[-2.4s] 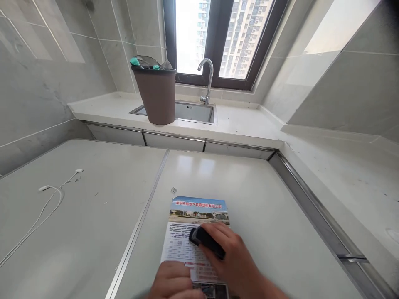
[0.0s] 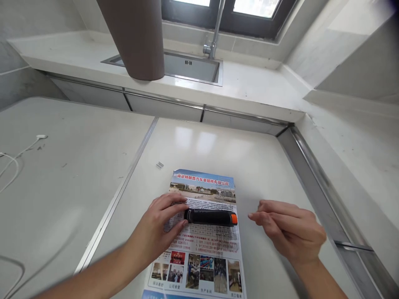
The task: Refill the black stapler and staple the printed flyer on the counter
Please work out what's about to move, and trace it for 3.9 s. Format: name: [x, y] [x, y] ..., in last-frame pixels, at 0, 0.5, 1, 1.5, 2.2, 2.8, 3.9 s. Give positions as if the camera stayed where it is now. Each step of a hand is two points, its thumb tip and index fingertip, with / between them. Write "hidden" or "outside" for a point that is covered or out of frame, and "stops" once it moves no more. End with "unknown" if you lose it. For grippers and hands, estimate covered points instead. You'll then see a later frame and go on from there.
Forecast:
black stapler: [211, 218] [208, 216] [209, 215] [211, 215] [224, 203] [213, 207] [213, 210]
left hand: [184, 218]/[190, 208] [184, 217]/[188, 213] [180, 212]/[184, 199] [177, 202]/[185, 193] [171, 197]/[178, 199] [176, 209]/[184, 204] [193, 264]/[191, 252]
right hand: [256, 212]/[249, 223] [230, 231]/[227, 208] [220, 223]/[207, 222] [218, 232]/[203, 231] [235, 211]/[226, 205] [212, 215]/[211, 201] [204, 268]/[185, 273]

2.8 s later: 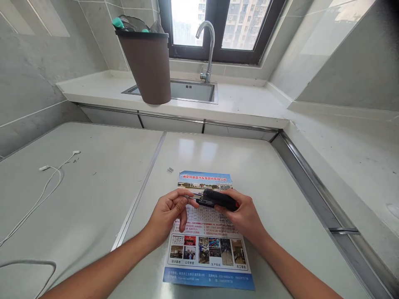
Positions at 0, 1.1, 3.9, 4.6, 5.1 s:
black stapler: [217, 200] [217, 202] [217, 202] [210, 201] [202, 199]
left hand: [188, 197]/[193, 196] [204, 239]/[202, 234] [152, 200]/[164, 197] [163, 198]/[169, 197] [176, 210]/[182, 210]
right hand: [217, 206]/[215, 195] [212, 240]/[198, 236] unknown

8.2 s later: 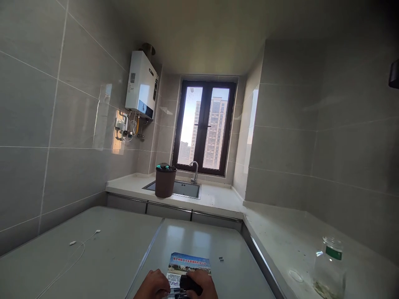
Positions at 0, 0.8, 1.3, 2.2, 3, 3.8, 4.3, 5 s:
black stapler: [189, 286] [186, 294] [185, 297] [186, 295] [185, 296] [201, 269] [212, 269] [209, 275]
left hand: [173, 294]/[169, 296] outside/[171, 296] outside/[172, 298] outside outside [175, 287]/[176, 280] outside/[181, 277] [172, 298]/[177, 275]

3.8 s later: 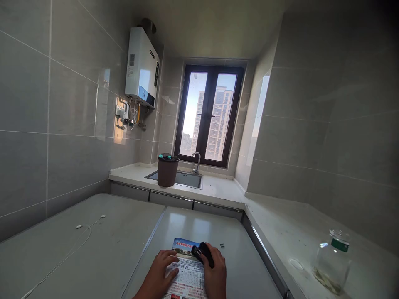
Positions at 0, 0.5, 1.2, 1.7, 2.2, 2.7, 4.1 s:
black stapler: [203, 254] [214, 254] [211, 259] [205, 274] [204, 274] [202, 275] [209, 272]
left hand: [178, 269]/[179, 263] [182, 289]/[183, 260] [175, 278]/[180, 258] [180, 283]/[184, 268] [181, 294]/[187, 275] [181, 295]/[187, 277] [179, 292]/[185, 275]
right hand: [204, 253]/[204, 244] [216, 255]/[214, 244] [210, 260]/[207, 251] [205, 258]/[204, 272] [204, 259]/[203, 272] [203, 260]/[202, 271] [203, 265]/[205, 267]

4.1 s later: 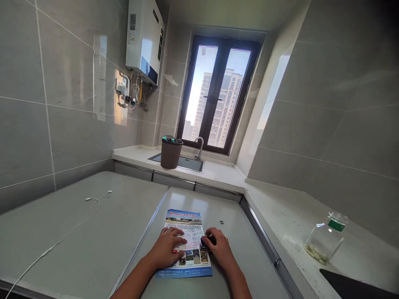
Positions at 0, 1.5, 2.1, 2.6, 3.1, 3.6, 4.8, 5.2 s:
black stapler: [209, 242] [220, 254] [165, 248] stops
printed flyer: [185, 241] [220, 260] [224, 263] [224, 263] [224, 263] [224, 263] [218, 260] [177, 254]
left hand: [182, 256]/[188, 243] [173, 224]/[168, 232] [172, 234]/[167, 249] [170, 242]/[161, 241] [170, 241]/[161, 240] [170, 243]/[161, 242] [150, 237]/[149, 234] [148, 238]/[147, 234]
right hand: [205, 236]/[206, 237] [225, 240]/[227, 237] [239, 239]/[243, 250] [239, 240]/[242, 250] [239, 240]/[243, 250] [239, 240]/[243, 250] [213, 231]/[215, 222] [180, 229]/[179, 214]

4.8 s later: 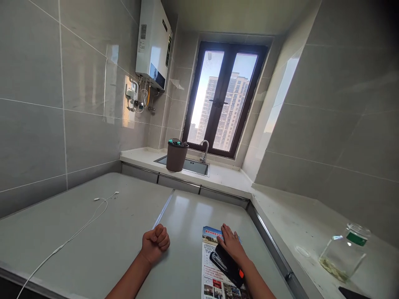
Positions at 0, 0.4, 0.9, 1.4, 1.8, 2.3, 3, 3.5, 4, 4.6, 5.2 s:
black stapler: [227, 265] [227, 265] [227, 265] [227, 265] [227, 265] [227, 265] [227, 265] [177, 251] [207, 249] [204, 249] [207, 251]
printed flyer: [224, 268] [181, 260] [172, 258] [174, 258] [174, 258] [174, 258] [174, 258] [177, 262] [200, 265] stops
left hand: [155, 241]/[155, 237] [154, 242]/[153, 237] [153, 240]/[152, 236] [153, 240]/[152, 236] [153, 240]/[152, 236] [153, 240]/[152, 236] [153, 239]/[152, 236] [155, 239]/[153, 236] [162, 243]/[159, 238] [182, 238]/[171, 242] [185, 232]/[184, 244]
right hand: [219, 237]/[220, 228] [185, 233]/[184, 218] [200, 229]/[198, 233] [234, 242]/[233, 247] [234, 242]/[233, 247] [234, 242]/[233, 248] [201, 238]/[201, 243] [181, 260]/[180, 253] [211, 252]/[209, 241] [209, 253]/[207, 241] [221, 242]/[219, 252]

